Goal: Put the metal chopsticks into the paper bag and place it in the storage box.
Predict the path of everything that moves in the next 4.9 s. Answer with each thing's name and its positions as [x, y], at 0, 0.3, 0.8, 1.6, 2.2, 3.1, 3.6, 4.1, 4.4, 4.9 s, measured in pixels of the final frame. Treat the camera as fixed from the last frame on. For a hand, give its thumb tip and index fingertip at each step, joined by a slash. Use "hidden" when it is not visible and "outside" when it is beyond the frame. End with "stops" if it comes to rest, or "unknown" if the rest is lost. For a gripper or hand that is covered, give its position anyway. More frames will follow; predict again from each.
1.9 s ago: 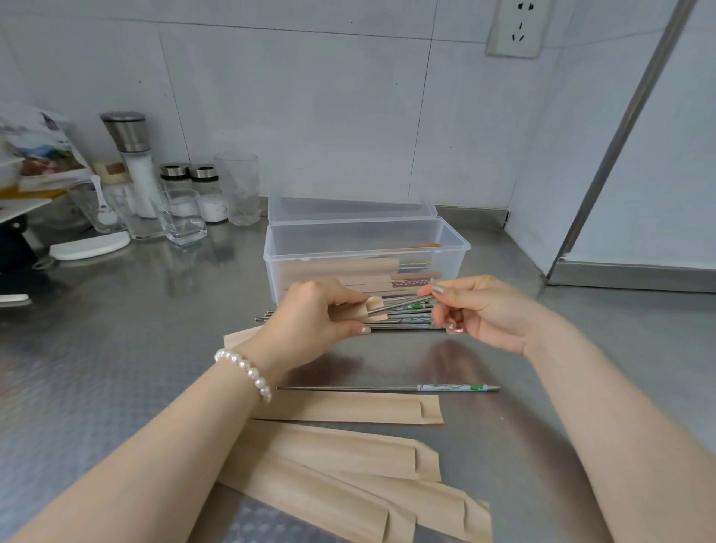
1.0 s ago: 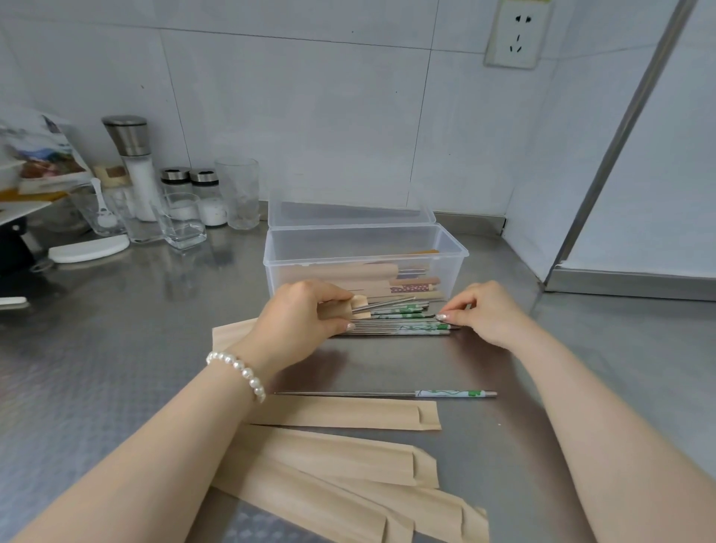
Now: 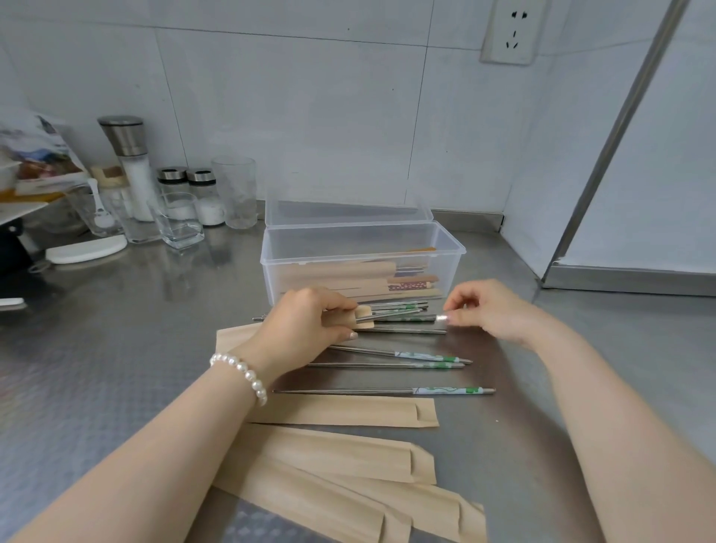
brown paper sleeve: [338, 319] [337, 320] [339, 320] [345, 318] [347, 290] [364, 289] [387, 217] [329, 256] [341, 274] [341, 274]
patterned metal chopstick: [371, 317] [371, 318] [373, 318] [381, 318] [429, 292] [444, 285] [470, 226] [391, 236] hidden hidden
patterned metal chopstick: [386, 320] [446, 278] [451, 286] [383, 311] [429, 285] [444, 278] [471, 220] [390, 231] hidden hidden
left hand: [355, 329]/[357, 299] [355, 331]/[357, 299] [355, 332]/[359, 301] [370, 331]/[368, 292] [297, 232]/[329, 267] [334, 257]/[327, 286] [244, 222]/[276, 240] [245, 224]/[279, 250] [268, 231]/[296, 259] [392, 379]/[378, 355]
right hand: [439, 319]/[447, 316] [528, 236]/[522, 248] [533, 240]/[525, 256] [401, 310]/[398, 306] [444, 252]/[427, 275] [474, 234]/[464, 272] [508, 184]/[492, 214] [413, 181]/[410, 217] [405, 190]/[419, 225] [429, 259]/[427, 275]

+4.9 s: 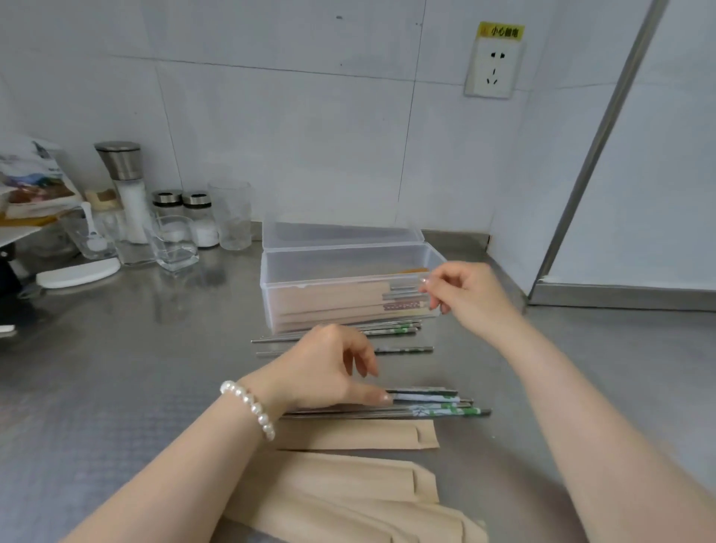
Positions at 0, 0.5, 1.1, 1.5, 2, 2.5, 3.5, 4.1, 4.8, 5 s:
brown paper sleeve: [347, 434] [351, 437] [344, 401] [346, 391] [348, 318] [344, 327] [334, 339] [346, 339] stops
patterned metal chopstick: [386, 413] [386, 413] [433, 396] [435, 386] [379, 326] [447, 305] [377, 322] [385, 325] [376, 326] [374, 321]
left hand: [393, 400]/[378, 377] [394, 463]/[385, 409] [378, 409]/[375, 382] [377, 390]/[369, 379] [343, 309]/[359, 308] [363, 336]/[356, 320] [361, 340]/[357, 320] [345, 317]/[351, 331] [337, 313]/[340, 325] [337, 316]/[341, 324]
right hand: [423, 282]/[423, 297] [432, 361]/[437, 355] [462, 407]/[462, 392] [454, 396]/[459, 390] [436, 287]/[432, 286] [541, 257]/[528, 272] [449, 284]/[445, 291] [431, 303]/[436, 311] [423, 370]/[434, 354] [431, 402]/[434, 387]

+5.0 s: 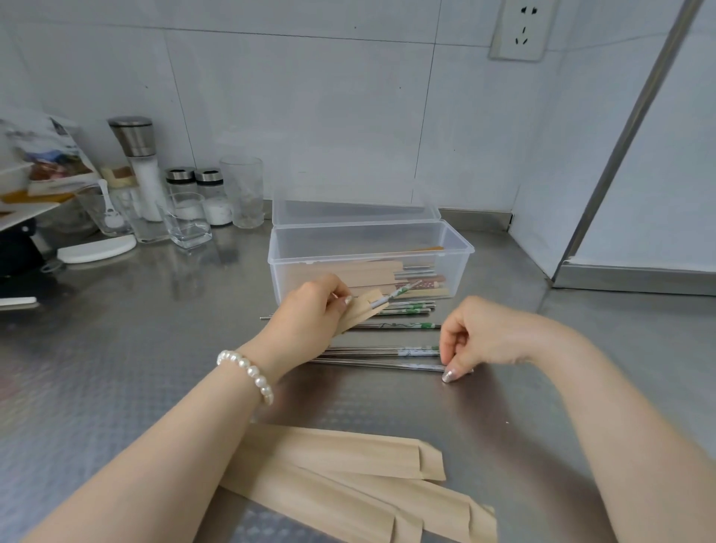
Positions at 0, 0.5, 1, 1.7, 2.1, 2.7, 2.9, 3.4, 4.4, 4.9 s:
brown paper sleeve: [351, 312] [350, 315] [345, 305] [350, 320] [352, 316] [353, 316] [354, 314] [411, 223] [341, 277] [341, 277]
patterned metal chopstick: [384, 299] [385, 302] [383, 291] [390, 314] [395, 309] [397, 309] [398, 306] [493, 238] hidden hidden
patterned metal chopstick: [378, 365] [384, 353] [435, 288] [471, 277] [401, 299] [398, 303] [398, 300] [492, 232] hidden hidden
left hand: [346, 293]/[349, 301] [364, 337]/[354, 303] [361, 322]/[356, 297] [361, 341]/[368, 311] [368, 334]/[371, 305] [368, 330]/[374, 299] [371, 326]/[376, 295] [287, 238]/[285, 221] [300, 239]/[286, 219] [377, 472]/[379, 390]
right hand: [442, 384]/[445, 368] [440, 357]/[448, 356] [496, 238]/[487, 251] [577, 224]/[557, 247] [449, 266]/[445, 284] [424, 276]/[416, 293] [426, 274]/[422, 285] [527, 220]/[521, 231] [426, 210]/[440, 225] [419, 306]/[444, 308]

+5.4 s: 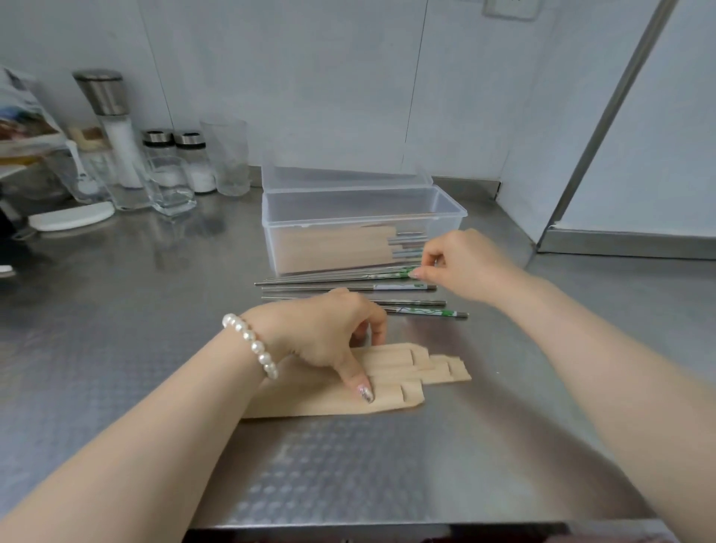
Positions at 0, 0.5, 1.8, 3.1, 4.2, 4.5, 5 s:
brown paper sleeve: [336, 364] [349, 326] [346, 280] [340, 276] [346, 279] [347, 278] [336, 273]
brown paper sleeve: [408, 371] [385, 343] stops
brown paper sleeve: [324, 397] [335, 381] stops
patterned metal chopstick: [392, 310] [392, 310] [380, 309] [461, 243] [392, 273] [394, 272] [383, 267]
patterned metal chopstick: [349, 288] [349, 288] [349, 288] [349, 288] [349, 288] [349, 288] [377, 287]
left hand: [372, 400]/[379, 350] [381, 313]/[377, 317] [373, 287]/[370, 263] [368, 285]/[363, 261] [374, 287]/[372, 256] [376, 287]/[374, 256] [361, 283]/[359, 255]
right hand: [411, 267]/[429, 275] [410, 260]/[416, 281] [444, 320]/[447, 313] [556, 191]/[542, 212] [430, 256]/[421, 264] [428, 246]/[410, 264] [417, 291]/[414, 283]

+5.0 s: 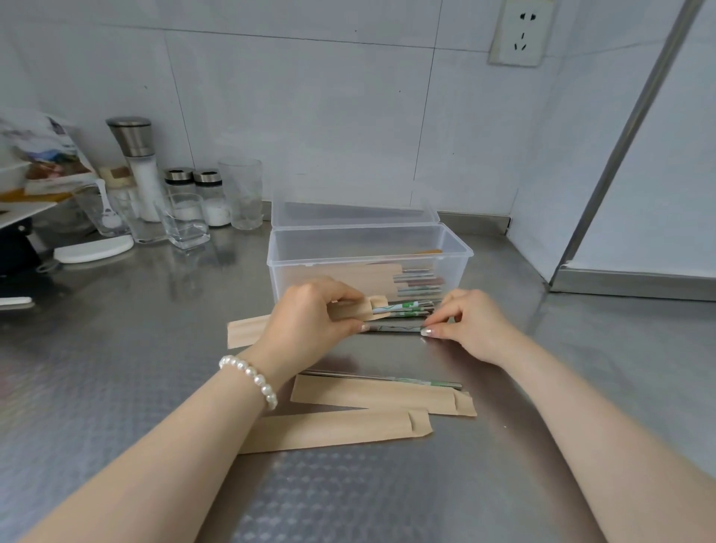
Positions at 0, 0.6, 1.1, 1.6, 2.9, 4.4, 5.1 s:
brown paper sleeve: [339, 311] [338, 312] [335, 308] [341, 312] [348, 305] [337, 268] [343, 280]
patterned metal chopstick: [385, 309] [383, 311] [380, 307] [386, 310] [415, 300] [399, 246] hidden
patterned metal chopstick: [378, 329] [460, 270] [464, 272] [394, 301] [415, 293] [397, 241] hidden
left hand: [363, 323]/[362, 295] [364, 325]/[362, 297] [361, 320]/[356, 293] [366, 324]/[363, 297] [353, 283]/[332, 283] [273, 233]/[301, 255] [383, 423]/[389, 370]
right hand: [422, 331]/[419, 323] [561, 232]/[547, 240] [565, 232]/[551, 243] [446, 290]/[437, 287] [444, 286]/[431, 287] [408, 216]/[406, 245] [431, 269]/[427, 269]

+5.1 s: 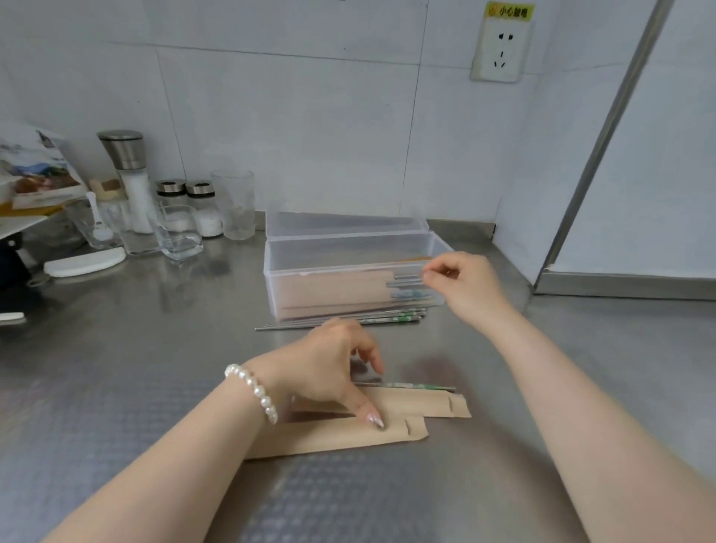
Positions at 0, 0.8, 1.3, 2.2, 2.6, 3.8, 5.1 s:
brown paper sleeve: [386, 402] [381, 371] [358, 327] [319, 305] [320, 309] [322, 310] [333, 315]
patterned metal chopstick: [375, 384] [375, 384] [375, 384] [375, 384] [375, 384] [384, 337] [402, 299]
green-patterned metal chopstick: [339, 324] [339, 324] [345, 323] [357, 322] [364, 343] stops
patterned metal chopstick: hidden hidden hidden [361, 316] [366, 330] [373, 331] [373, 331]
left hand: [381, 425]/[384, 374] [378, 377]/[370, 360] [380, 342]/[383, 305] [336, 314]/[330, 294] [337, 318]/[332, 298] [342, 319]/[337, 297] [357, 324]/[352, 299]
right hand: [422, 275]/[418, 276] [437, 384]/[445, 372] [396, 322]/[421, 302] [415, 313]/[402, 304] [420, 327]/[415, 316] [438, 344]/[445, 348] [458, 271]/[449, 278]

